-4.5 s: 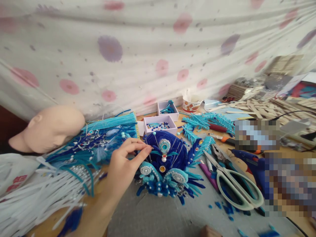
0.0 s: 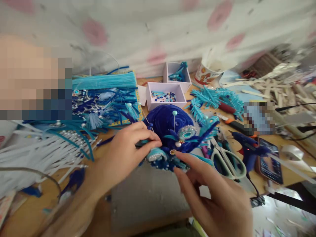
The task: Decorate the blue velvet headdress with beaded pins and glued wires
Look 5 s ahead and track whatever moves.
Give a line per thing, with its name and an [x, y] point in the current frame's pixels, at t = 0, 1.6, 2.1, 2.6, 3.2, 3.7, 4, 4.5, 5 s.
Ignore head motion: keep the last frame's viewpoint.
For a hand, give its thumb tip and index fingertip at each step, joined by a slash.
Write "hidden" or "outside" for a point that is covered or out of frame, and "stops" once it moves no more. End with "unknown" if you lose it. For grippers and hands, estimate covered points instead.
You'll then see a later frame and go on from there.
thin wires with blue bead tips: [147, 130] [147, 132] [149, 134] [150, 132] [146, 132] [148, 129] [152, 132] [130, 175] [174, 220]
left hand: [160, 138]/[161, 144] [158, 142]/[152, 140] [161, 140]/[152, 138] [158, 138]/[153, 136] [155, 138]/[150, 139] [158, 138]/[156, 137] [163, 140]/[159, 140] [149, 185]/[142, 177] [188, 217]/[179, 205]

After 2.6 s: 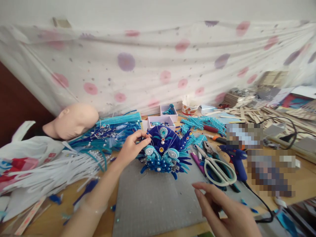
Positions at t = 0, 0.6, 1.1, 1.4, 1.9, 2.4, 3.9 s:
thin wires with blue bead tips: [146, 136] [144, 136] [145, 135] [147, 136] [134, 138] [153, 162] [165, 167]
left hand: [151, 139]/[148, 140] [148, 138]/[146, 141] [150, 139]/[150, 141] [154, 140]/[152, 143] [141, 141]/[139, 146] [160, 161]/[158, 162] [166, 168]/[164, 166]
right hand: [191, 187]/[186, 182] [154, 145]/[152, 142] [183, 168]/[178, 168] [185, 170]/[178, 170] [168, 165]/[162, 155] [168, 175]/[162, 183] [173, 186]/[166, 188]

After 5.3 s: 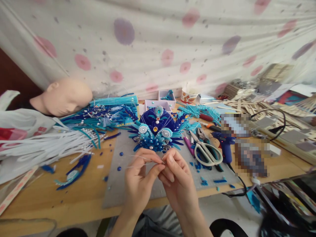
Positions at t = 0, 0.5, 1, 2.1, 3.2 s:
thin wires with blue bead tips: [141, 161] [137, 162] [134, 167] [142, 155] [142, 159]
left hand: [163, 160]/[162, 165] [161, 161]/[159, 166] [157, 162]/[157, 167] [156, 169]/[156, 163] [157, 167]/[149, 148]
right hand: [167, 154]/[167, 164] [165, 154]/[165, 165] [158, 155]/[161, 166] [155, 161]/[158, 175] [154, 170]/[153, 178]

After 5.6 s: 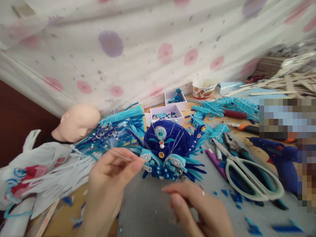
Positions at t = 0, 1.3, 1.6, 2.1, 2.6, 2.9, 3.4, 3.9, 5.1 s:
thin wires with blue bead tips: [129, 158] [121, 231] [129, 213] [129, 210] [129, 207] [134, 201] [135, 204] [137, 187] [141, 139]
left hand: [141, 157]/[131, 156] outside/[126, 234] [143, 220]/[134, 207] [150, 210]/[135, 209] [149, 207]/[138, 202] [151, 206]/[139, 198] [153, 208]/[141, 193] [155, 193]/[143, 178] [147, 140]/[147, 139]

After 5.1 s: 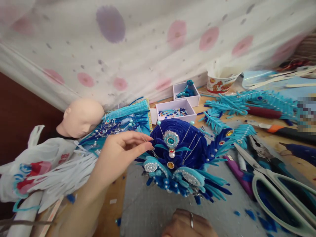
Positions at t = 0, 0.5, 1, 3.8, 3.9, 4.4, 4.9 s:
left hand: [153, 144]/[153, 143] [151, 144]/[149, 143] [153, 147]/[150, 148] [145, 151]/[147, 145] [147, 152]/[148, 149] [150, 152]/[152, 152] [153, 151]/[152, 153]

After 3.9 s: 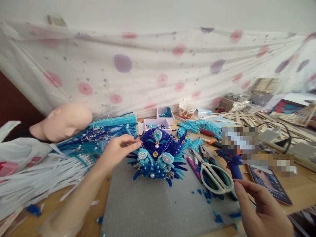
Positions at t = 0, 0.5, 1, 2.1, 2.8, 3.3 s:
thin wires with blue bead tips: [137, 140] [139, 141] [140, 139] [144, 137] [140, 140] [124, 132]
dark blue hot glue gun: [232, 161] [232, 161] [232, 161] [232, 161] [232, 161] [258, 164]
left hand: [142, 144]/[141, 145] [144, 144]/[143, 146] [146, 143]/[144, 147] [151, 140]/[149, 142] [147, 144]/[147, 146] [132, 130]/[130, 133]
right hand: [234, 183]/[237, 183] [231, 182]/[236, 182] [233, 184]/[237, 181] [229, 184]/[230, 182] [227, 169]/[244, 169] [242, 162]/[244, 168]

